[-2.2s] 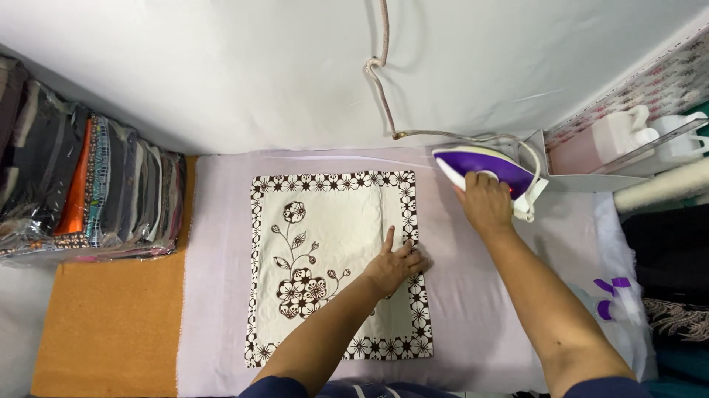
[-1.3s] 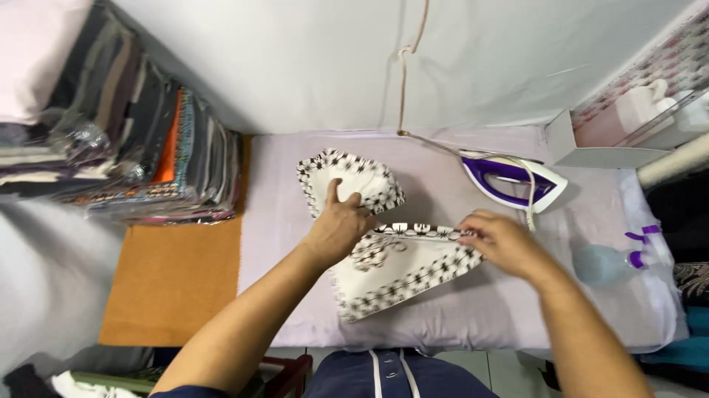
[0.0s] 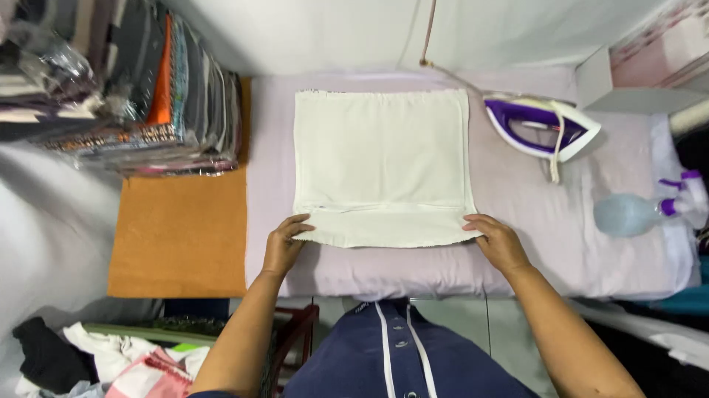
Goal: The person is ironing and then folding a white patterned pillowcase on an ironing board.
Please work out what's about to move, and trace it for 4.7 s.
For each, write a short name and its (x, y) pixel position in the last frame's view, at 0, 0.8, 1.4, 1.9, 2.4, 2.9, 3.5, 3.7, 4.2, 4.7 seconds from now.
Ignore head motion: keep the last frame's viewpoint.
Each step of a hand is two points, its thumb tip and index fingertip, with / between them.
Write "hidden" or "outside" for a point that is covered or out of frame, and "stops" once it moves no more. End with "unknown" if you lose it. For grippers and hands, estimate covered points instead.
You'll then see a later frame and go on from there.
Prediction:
white floral pillowcase: (383, 168) (391, 180) (392, 183) (383, 178) (383, 178) (383, 178) (383, 178) (383, 178) (373, 181) (372, 179)
purple and white iron: (539, 126) (539, 126) (539, 126) (539, 126) (539, 126) (539, 126) (502, 161) (451, 242) (376, 266) (329, 257)
left hand: (307, 240)/(314, 227) (307, 215)/(305, 213) (317, 215)/(318, 208) (389, 242)/(389, 220) (343, 227)/(324, 201) (321, 237)/(315, 220) (317, 240)/(314, 232) (315, 240)/(311, 231) (306, 226)/(287, 231) (302, 226)/(300, 231)
right hand: (479, 237)/(466, 225) (467, 218)/(479, 210) (466, 212)/(475, 210) (378, 225)/(376, 201) (448, 213)/(468, 186) (524, 160)/(526, 138) (512, 150)/(516, 127) (454, 213)/(459, 196) (396, 244)/(406, 224) (351, 235)/(365, 216)

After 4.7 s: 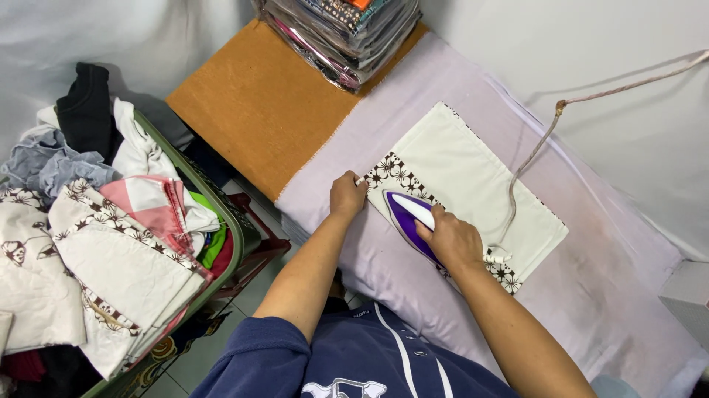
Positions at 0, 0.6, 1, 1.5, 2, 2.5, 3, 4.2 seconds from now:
purple and white iron: (425, 229) (411, 183) (396, 197) (443, 257) (502, 275) (448, 239) (420, 182) (504, 254)
left hand: (365, 182)/(359, 184) (361, 188)/(357, 186) (335, 185)/(332, 180) (405, 200)/(399, 174) (408, 212)/(385, 177) (362, 186)/(346, 163) (372, 185)/(365, 175) (373, 173)/(374, 172)
right hand: (416, 225)/(438, 220) (401, 170)/(419, 162) (387, 193)/(399, 178) (431, 256)/(443, 241) (496, 274)/(513, 267) (444, 239)/(461, 228) (414, 168)/(433, 169) (523, 236)/(538, 247)

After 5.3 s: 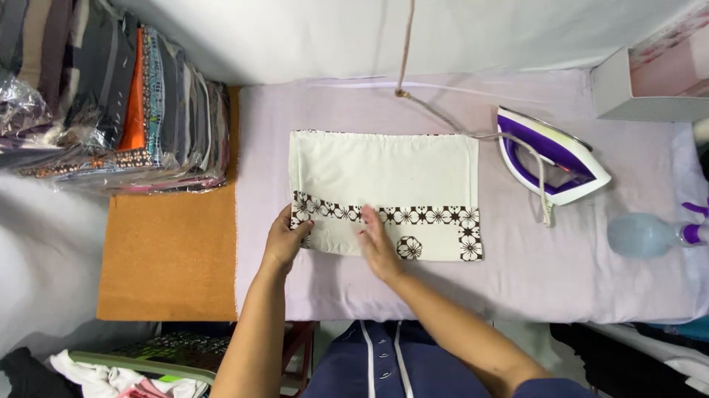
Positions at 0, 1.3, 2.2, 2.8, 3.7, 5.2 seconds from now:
white floral pillowcase: (385, 196) (431, 184) (423, 188) stops
purple and white iron: (549, 160) (549, 160) (549, 160) (549, 160) (405, 160) (449, 235)
left hand: (312, 223)/(307, 202) (397, 243)/(417, 221) (411, 167)/(404, 135) (455, 205)/(451, 168) (424, 255)/(441, 233) (390, 239)/(379, 225)
right hand: (359, 229)/(364, 203) (462, 208)/(467, 194) (423, 159)/(428, 130) (518, 167)/(523, 141) (382, 156)/(404, 143) (431, 230)/(455, 219)

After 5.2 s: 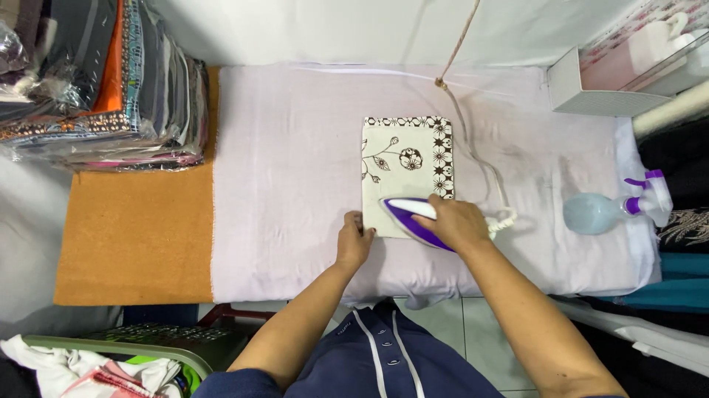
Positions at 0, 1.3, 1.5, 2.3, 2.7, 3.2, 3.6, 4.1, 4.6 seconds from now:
white floral pillowcase: (408, 177) (408, 177) (408, 177) (408, 177) (400, 175) (401, 178) (399, 121) (398, 123) (399, 166)
purple and white iron: (430, 221) (404, 146) (410, 144) (424, 204) (462, 146) (497, 145) stops
left hand: (372, 227)/(361, 214) (392, 222)/(380, 190) (388, 224)/(376, 192) (319, 205)/(318, 188) (355, 163)/(348, 145) (372, 130)/(368, 130) (355, 81)/(358, 76) (355, 174)/(363, 162) (376, 215)/(390, 201)
right hand: (414, 216)/(437, 205) (391, 139)/(413, 126) (398, 140)/(416, 124) (413, 211)/(427, 193) (450, 132)/(471, 128) (445, 113)/(432, 98) (446, 78)/(446, 63) (444, 169)/(438, 159) (490, 141)/(508, 112)

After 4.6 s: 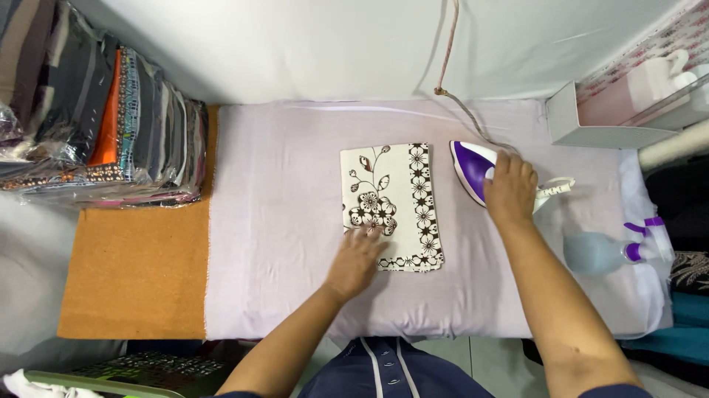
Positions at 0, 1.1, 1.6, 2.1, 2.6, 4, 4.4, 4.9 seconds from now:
white floral pillowcase: (391, 208) (391, 208) (391, 208) (391, 208) (391, 208) (399, 187) (401, 186) (349, 103)
purple and white iron: (490, 177) (363, 186) (373, 237) (381, 245) (412, 201) (512, 112) (500, 137) (500, 137)
left hand: (370, 253)/(385, 239) (358, 275)/(364, 264) (356, 275)/(357, 267) (346, 277)/(340, 274) (358, 270)/(357, 252) (362, 145)/(352, 145) (369, 151)/(363, 147) (315, 129)/(306, 126)
right hand: (484, 178)/(500, 151) (353, 189)/(362, 171) (362, 249)/(370, 226) (372, 256)/(378, 237) (407, 196)/(425, 188) (485, 143)/(499, 126) (433, 142)/(441, 116) (394, 105)/(388, 96)

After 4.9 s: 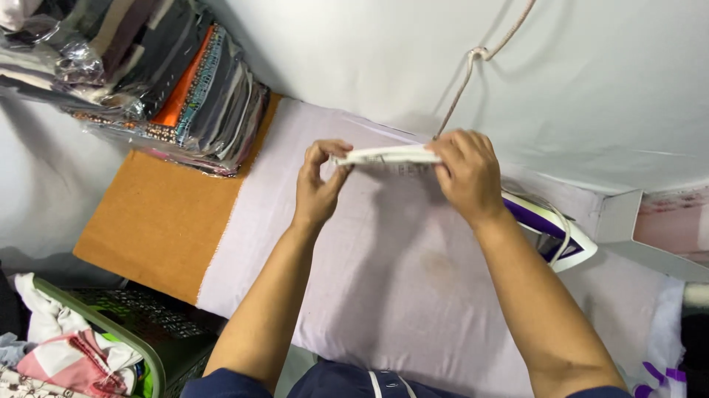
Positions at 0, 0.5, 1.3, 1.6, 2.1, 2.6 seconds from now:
white floral pillowcase: (390, 159) (380, 196) (395, 215) (386, 224) (179, 269) (93, 260)
left hand: (351, 162)/(344, 158) (365, 262)/(364, 254) (347, 200)/(351, 198) (346, 210)/(344, 199) (175, 265)/(166, 252) (110, 272)/(102, 268)
right hand: (434, 160)/(431, 151) (429, 255)/(441, 232) (450, 249)/(454, 239) (443, 245)/(449, 229) (273, 248)/(275, 230) (190, 226)/(197, 226)

